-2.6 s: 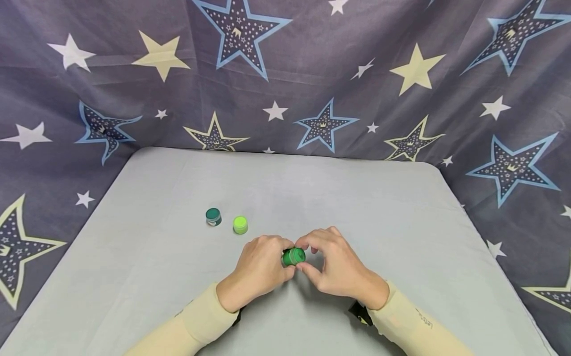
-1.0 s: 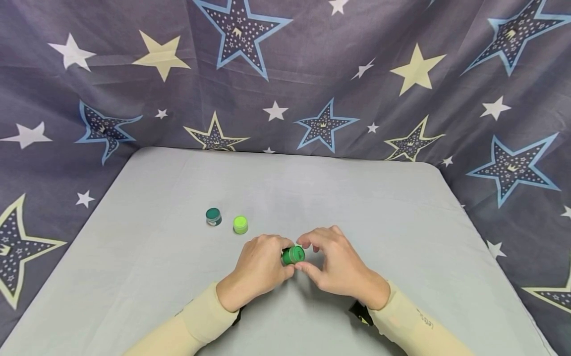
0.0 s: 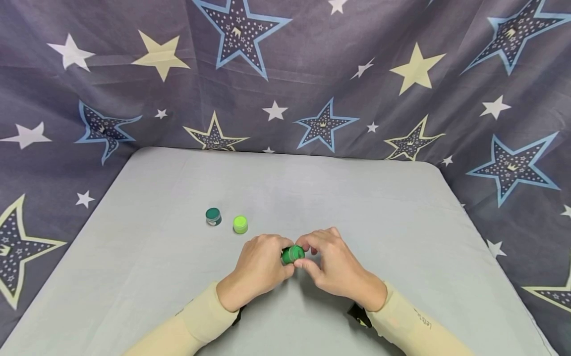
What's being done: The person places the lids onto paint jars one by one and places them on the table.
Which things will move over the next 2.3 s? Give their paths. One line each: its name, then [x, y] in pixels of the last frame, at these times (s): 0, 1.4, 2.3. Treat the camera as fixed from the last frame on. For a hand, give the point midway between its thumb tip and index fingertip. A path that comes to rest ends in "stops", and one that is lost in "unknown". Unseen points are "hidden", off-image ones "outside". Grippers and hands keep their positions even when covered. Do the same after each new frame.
green paint jar: [286, 256] [268, 249] [241, 254]
green jar lid: [296, 253] [275, 246] [241, 248]
left hand: [286, 261] [267, 251] [233, 256]
right hand: [288, 258] [297, 247] [303, 245]

